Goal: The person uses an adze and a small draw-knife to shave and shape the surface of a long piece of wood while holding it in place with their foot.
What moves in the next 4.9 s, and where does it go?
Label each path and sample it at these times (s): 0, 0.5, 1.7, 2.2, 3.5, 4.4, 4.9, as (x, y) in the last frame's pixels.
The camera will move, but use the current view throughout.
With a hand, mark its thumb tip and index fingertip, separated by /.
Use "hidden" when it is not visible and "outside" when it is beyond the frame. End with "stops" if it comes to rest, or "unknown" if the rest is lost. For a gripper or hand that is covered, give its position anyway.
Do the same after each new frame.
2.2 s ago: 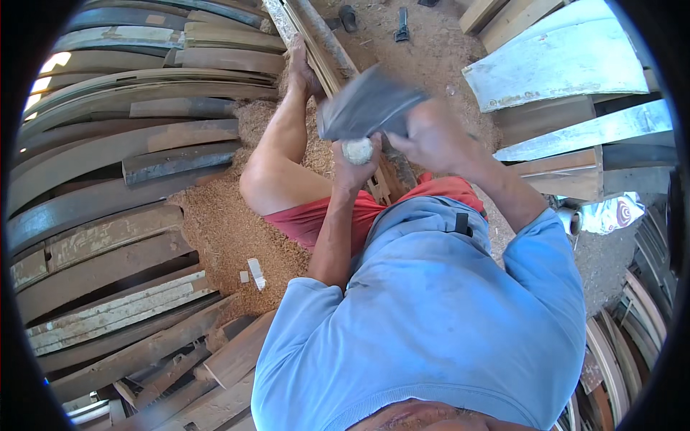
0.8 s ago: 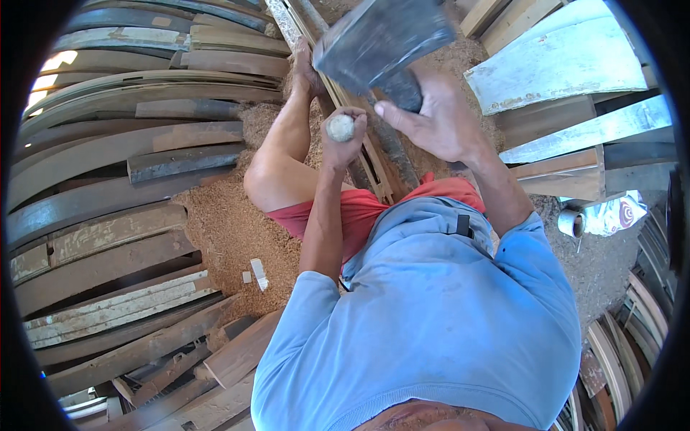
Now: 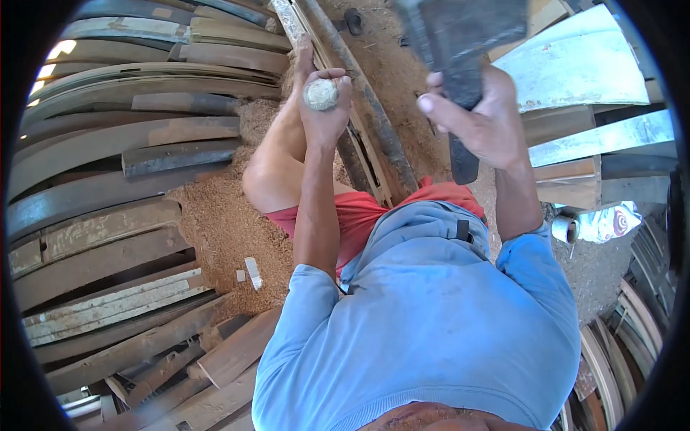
dark steel hatchet with black handle: (459, 54) (450, 55) (353, 103) (459, 50) (484, 54) (393, 102) (364, 135)
chisel with pale round-ended handle: (321, 95) (355, 111) (340, 133) (346, 127) (355, 107) (360, 135) (352, 158)
left hand: (348, 80)/(343, 77) (375, 104)/(371, 97) (363, 120)/(354, 106) (368, 115)/(364, 109) (378, 101)/(375, 100) (380, 122)/(380, 118) (375, 142)/(375, 138)
right hand: (423, 100)/(429, 81) (410, 86)/(417, 79) (382, 130)/(388, 112) (413, 93)/(419, 70) (447, 80)/(453, 58) (402, 119)/(402, 99) (388, 143)/(384, 123)

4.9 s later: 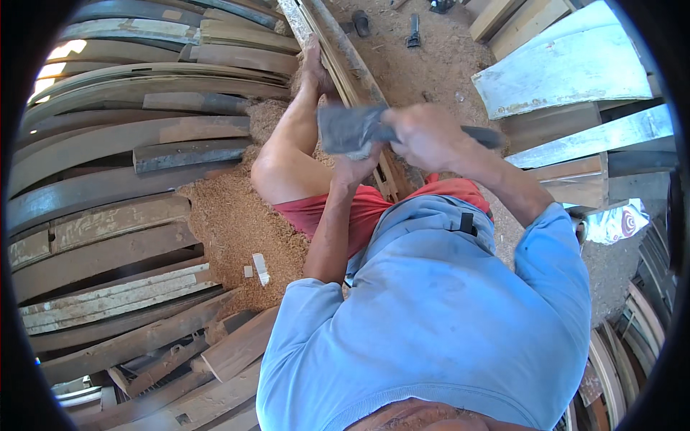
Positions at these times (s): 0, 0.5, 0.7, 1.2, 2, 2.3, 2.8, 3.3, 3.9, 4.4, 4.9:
dark steel hatchet with black handle: (369, 126) (453, 46) (492, 41) (405, 54) (460, 52) (388, 108) (363, 132) (403, 75) (560, 53) (394, 101) (380, 110)
chisel with pale round-ended handle: (359, 152) (335, 112) (346, 108) (350, 138) (348, 114) (366, 132) (356, 154) (351, 120) (357, 118) (373, 137) (358, 151)
left hand: (382, 136)/(381, 132) (360, 97)/(358, 98) (370, 99)/(368, 98) (371, 124)/(369, 120) (372, 107)/(369, 108) (387, 116)/(384, 112) (374, 134)/(370, 130) (376, 112)/(376, 110) (378, 106)/(376, 106) (391, 128)/(389, 126) (380, 136)/(378, 133)
right hand: (392, 134)/(389, 115) (420, 84)/(430, 72) (442, 66)/(452, 52) (392, 94)/(394, 70) (427, 92)/(435, 84) (418, 121)/(417, 108) (405, 141)/(403, 125) (393, 130)/(399, 112) (513, 52)/(515, 31) (418, 121)/(420, 102) (409, 131)/(403, 110)

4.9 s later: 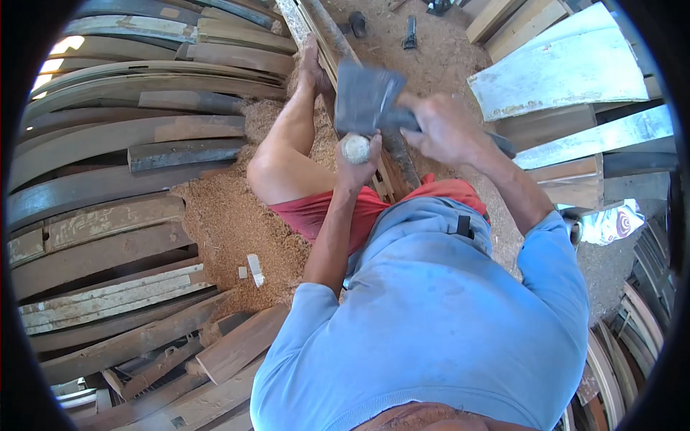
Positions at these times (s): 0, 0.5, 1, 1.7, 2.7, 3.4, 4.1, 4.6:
dark steel hatchet with black handle: (379, 109) (377, 107) (477, 65) (588, 90) (411, 70) (437, 59) (429, 79) (424, 69)
chisel with pale round-ended handle: (356, 150) (356, 148) (361, 161) (380, 115) (363, 135) (364, 145) (364, 161) (347, 123)
left hand: (378, 135)/(376, 133) (375, 133)/(368, 117) (384, 146)/(383, 143) (401, 112)/(399, 110) (387, 129)/(384, 126) (388, 135)/(389, 133) (388, 157)/(388, 149) (367, 117)/(367, 115)
right hand: (409, 131)/(403, 110) (404, 136)/(398, 115) (441, 105)/(451, 93) (535, 81)/(545, 66) (405, 115)/(408, 91) (419, 102)/(423, 79) (399, 113)/(395, 83) (404, 120)/(415, 106)

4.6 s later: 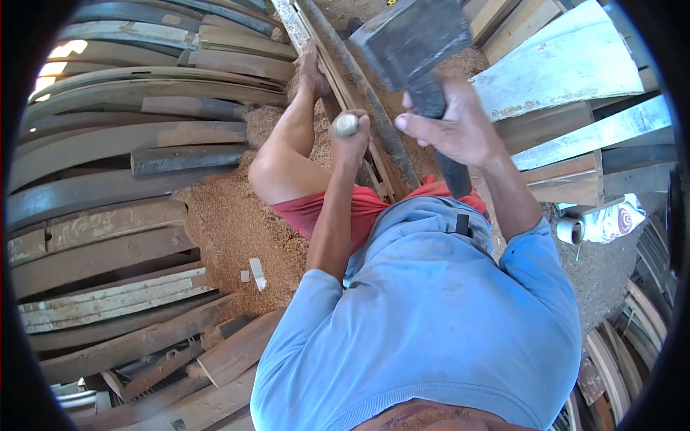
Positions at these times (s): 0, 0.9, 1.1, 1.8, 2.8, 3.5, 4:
dark steel hatchet with black handle: (418, 67) (400, 115) (431, 66) (426, 101) (485, 43) (456, 29) (370, 102)
chisel with pale round-ended handle: (346, 125) (382, 141) (368, 144) (365, 169) (349, 126) (327, 99) (348, 129)
left hand: (366, 118)/(366, 117) (397, 129)/(395, 125) (388, 137)/(389, 133) (386, 159)/(385, 147) (374, 120)/(374, 117) (352, 88)/(350, 86) (369, 115)/(366, 104)
right hand: (401, 116)/(411, 103) (424, 129)/(426, 111) (426, 100)/(428, 83) (393, 120)/(386, 93) (411, 65)/(415, 49) (414, 68)/(424, 53) (397, 125)/(398, 106)

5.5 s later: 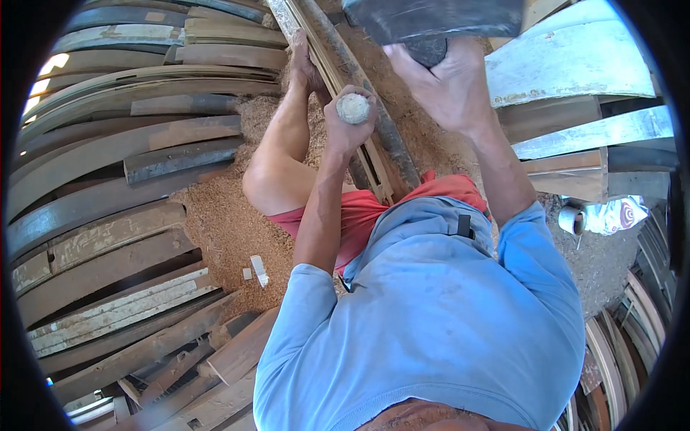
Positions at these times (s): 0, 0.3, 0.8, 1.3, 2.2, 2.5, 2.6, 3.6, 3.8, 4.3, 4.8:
dark steel hatchet with black handle: (429, 28) (375, 68) (359, 81) (351, 81) (437, 126) (461, 128) (469, 118) (472, 95) (502, 88) (466, 61) (357, 92)
chisel with pale round-ended handle: (353, 109) (350, 137) (347, 132) (342, 119) (343, 98) (359, 129) (345, 118) (344, 83) (348, 83) (351, 85) (336, 118)
left hand: (374, 102)/(371, 97) (370, 119)/(368, 117) (367, 115)/(365, 115) (365, 112)/(362, 111) (361, 92)/(358, 87) (372, 106)/(370, 104) (362, 102)/(359, 100) (373, 76)/(367, 75) (373, 78)/(368, 78) (374, 82)/(369, 81) (366, 111)/(361, 102)
right hand: (390, 67)/(397, 47) (388, 95)/(390, 75) (384, 97)/(382, 79) (373, 100)/(371, 77) (415, 153)/(423, 152) (438, 150)/(444, 148) (444, 145)/(451, 142) (447, 118)/(451, 117) (472, 107)/(473, 101) (429, 90)/(440, 77) (376, 104)/(382, 85)

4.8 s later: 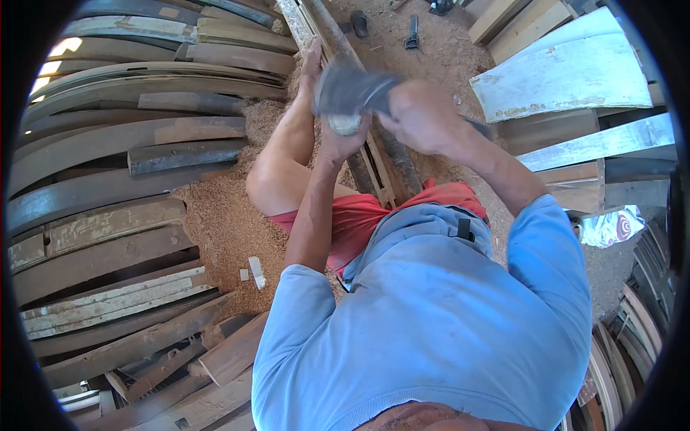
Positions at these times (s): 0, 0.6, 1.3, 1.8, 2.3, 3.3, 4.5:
dark steel hatchet with black handle: (367, 95) (473, 70) (407, 81) (377, 104) (469, 54) (410, 59) (389, 88)
chisel with pale round-ended handle: (344, 122) (345, 84) (378, 102) (361, 132) (358, 97) (351, 132) (353, 147)
left hand: (372, 115)/(368, 107) (372, 78)/(364, 77) (395, 97)/(392, 92) (381, 120)/(375, 102) (381, 96)/(377, 94) (375, 125)/(371, 124) (377, 136)/(373, 133)
right hand: (384, 107)/(390, 90) (442, 100)/(448, 96) (419, 100)/(428, 84) (395, 124)/(397, 99) (430, 83)/(436, 71) (386, 104)/(390, 78) (393, 120)/(400, 109)

